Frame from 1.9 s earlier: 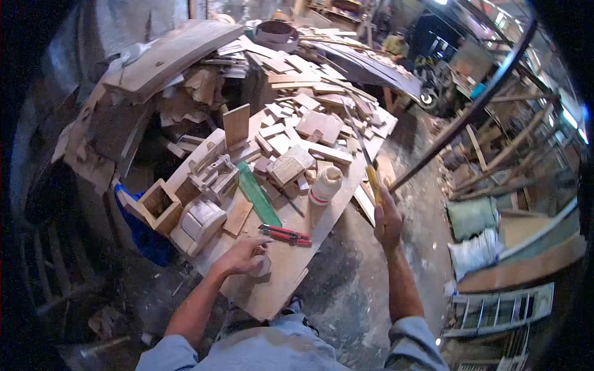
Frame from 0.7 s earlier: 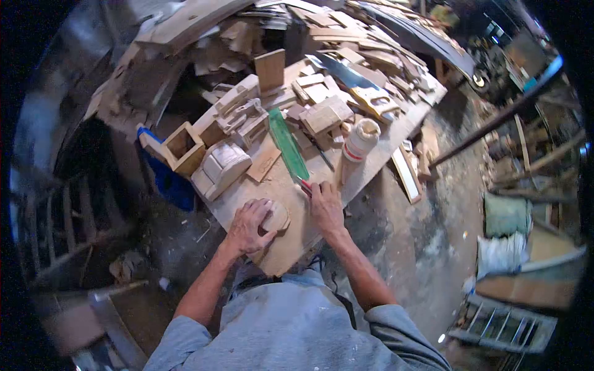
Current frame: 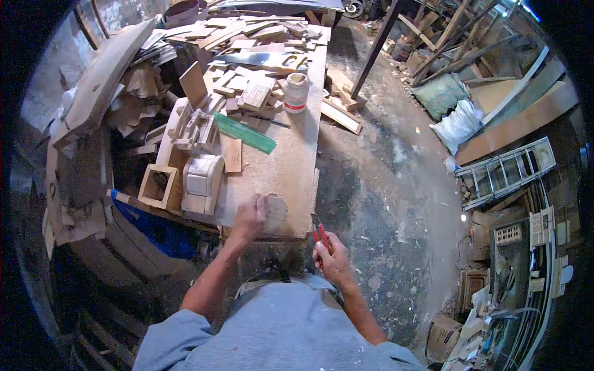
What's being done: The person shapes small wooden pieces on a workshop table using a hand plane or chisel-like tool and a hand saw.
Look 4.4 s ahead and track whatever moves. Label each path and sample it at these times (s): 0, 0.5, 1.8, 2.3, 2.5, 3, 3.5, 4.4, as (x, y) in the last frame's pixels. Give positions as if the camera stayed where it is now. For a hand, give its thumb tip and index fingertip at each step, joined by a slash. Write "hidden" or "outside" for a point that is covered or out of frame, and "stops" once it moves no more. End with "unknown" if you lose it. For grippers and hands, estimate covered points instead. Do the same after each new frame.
red utility knife: (321, 234) (307, 231) (291, 221) (291, 220) (290, 220) (293, 223) (313, 227) (312, 243)
rough-cut wooden disc: (274, 210) (277, 212) (276, 212) (276, 212) (276, 211) (276, 211) (276, 214) (280, 221)
left hand: (265, 198)/(263, 201) (275, 208)/(270, 198) (274, 208)/(269, 202) (274, 208)/(269, 202) (273, 207)/(268, 201) (273, 207)/(269, 201) (277, 210)/(269, 198) (277, 240)/(277, 219)
right hand: (318, 242)/(316, 238) (308, 239)/(309, 222) (288, 235)/(295, 218) (289, 235)/(294, 216) (289, 235)/(293, 217) (291, 233)/(296, 218) (308, 235)/(314, 217) (309, 251)/(318, 235)

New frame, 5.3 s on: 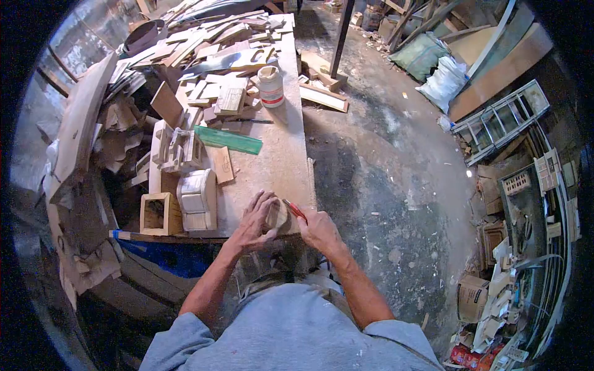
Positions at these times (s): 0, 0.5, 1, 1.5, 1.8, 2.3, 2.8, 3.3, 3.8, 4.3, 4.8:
red utility knife: (296, 211) (294, 222) (303, 223) (290, 221) (290, 225) (296, 226) (294, 229) (312, 233) (312, 257) (326, 253) (319, 246)
left hand: (277, 231)/(275, 200) (277, 229)/(274, 201) (280, 233)/(268, 201) (273, 236)/(274, 205) (278, 236)/(273, 206) (284, 233)/(270, 203) (283, 235)/(270, 205) (282, 231)/(268, 205) (312, 233)/(324, 239) (330, 235)/(339, 242) (324, 239)/(337, 246)
right hand: (300, 216)/(297, 206) (296, 231)/(298, 226) (302, 234)/(305, 224) (291, 234)/(295, 221) (290, 247)/(299, 228) (296, 237)/(301, 221) (293, 242)/(299, 226) (307, 244)/(308, 233) (315, 269)/(319, 256) (332, 268)/(333, 255) (327, 260)/(331, 259)

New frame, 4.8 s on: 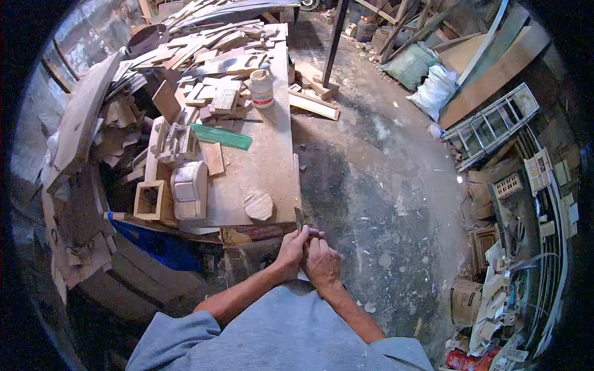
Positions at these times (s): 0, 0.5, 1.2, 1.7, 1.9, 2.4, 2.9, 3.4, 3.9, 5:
red utility knife: (302, 234) (289, 225) (279, 221) (286, 227) (291, 223) (277, 223) (280, 229) (284, 218) (279, 227) (285, 216)
left hand: (307, 225)/(319, 233) (263, 215)/(261, 195) (266, 220)/(266, 197) (266, 220)/(262, 195) (263, 221)/(261, 195) (264, 220)/(262, 194) (267, 223)/(260, 198) (262, 223)/(263, 198) (262, 220)/(259, 195) (261, 221)/(267, 199)
right hand: (310, 248)/(314, 247) (285, 229)/(291, 223) (275, 225)/(281, 219) (284, 230)/(288, 228) (286, 225)/(293, 223) (274, 236)/(281, 228) (276, 239)/(283, 235) (282, 225)/(288, 220) (278, 240)/(285, 236) (280, 223)/(291, 205)

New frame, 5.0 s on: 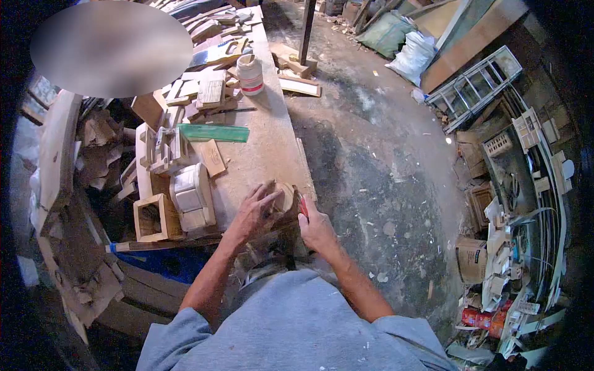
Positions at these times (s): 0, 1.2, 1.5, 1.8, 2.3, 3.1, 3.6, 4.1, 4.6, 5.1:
left hand: (278, 216)/(280, 191) (269, 213)/(285, 186) (278, 212)/(280, 184) (286, 218)/(276, 190) (286, 214)/(283, 190) (283, 216)/(280, 190) (290, 215)/(275, 191) (288, 215)/(277, 190) (278, 215)/(287, 195) (285, 220)/(277, 195)
right hand: (299, 214)/(306, 193) (298, 219)/(305, 203) (295, 221)/(301, 206) (296, 223)/(305, 203) (297, 224)/(302, 209) (298, 225)/(304, 207) (301, 222)/(305, 207) (297, 226)/(306, 202) stops

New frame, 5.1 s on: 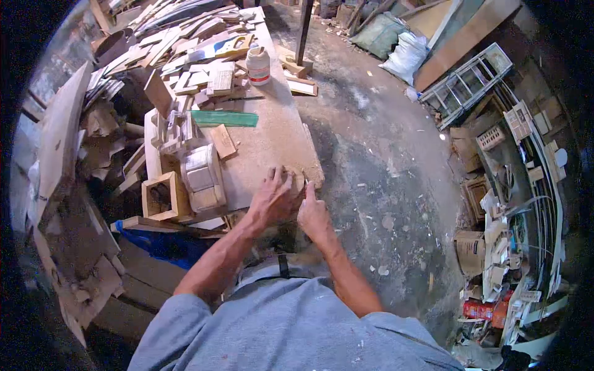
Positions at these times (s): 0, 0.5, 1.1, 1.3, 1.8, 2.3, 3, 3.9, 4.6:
red utility knife: (306, 185) (308, 188) (328, 202) (321, 191) (342, 139) (349, 130) (347, 134) (333, 152) (337, 135)
rough-cut wooden disc: (291, 181) (291, 181) (277, 160) (270, 166) (324, 163) (338, 161) (331, 153) (312, 149) (312, 150)
left hand: (295, 198)/(287, 173) (293, 196)/(286, 174) (282, 168)/(274, 153) (245, 156)/(275, 155) (329, 160)/(328, 154) (319, 153)/(334, 153) (308, 145)/(331, 146) (314, 158)/(305, 146) (313, 165)/(306, 146)
right hand: (304, 201)/(312, 183) (307, 201)/(311, 189) (320, 208)/(327, 194) (323, 196)/(330, 196) (337, 149)/(331, 144) (347, 140)/(341, 141) (344, 148)/(341, 145) (323, 160)/(323, 160) (322, 153)/(321, 141)

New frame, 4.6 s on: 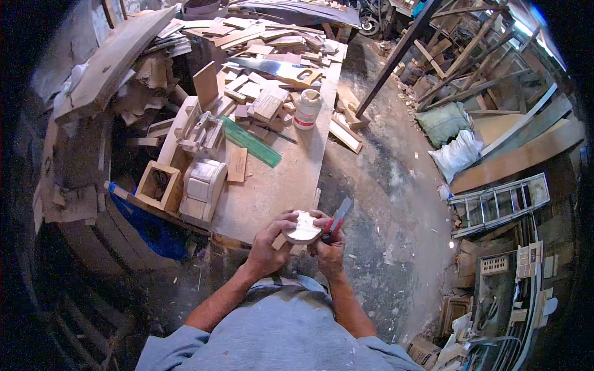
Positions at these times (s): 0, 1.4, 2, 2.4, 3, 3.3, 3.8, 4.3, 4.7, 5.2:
yellow-handled hand saw: (280, 70) (280, 70) (280, 70) (280, 70) (280, 70) (280, 70) (280, 70) (275, 70) (279, 64) (403, 92)
red utility knife: (335, 224) (315, 228) (298, 202) (293, 199) (252, 159) stops
rough-cut wooden disc: (303, 227) (278, 222) (266, 208) (259, 204) (253, 211) (253, 212) (284, 181) (283, 170) (286, 179) (297, 205)
left hand: (296, 241)/(298, 223) (279, 224)/(272, 222) (264, 226)/(252, 197) (248, 213)/(245, 201) (252, 235)/(249, 222) (256, 233)/(239, 207) (293, 194)/(273, 169) (301, 178)/(267, 169) (300, 190)/(269, 173) (295, 220)/(288, 189)
right hand: (312, 233)/(317, 222) (300, 228)/(300, 227) (279, 216)/(285, 203) (278, 211)/(282, 206) (256, 168)/(260, 152) (281, 163)/(285, 155) (348, 114)/(347, 123) (302, 86)/(300, 79) (309, 76)/(309, 71) (421, 131)/(427, 130)

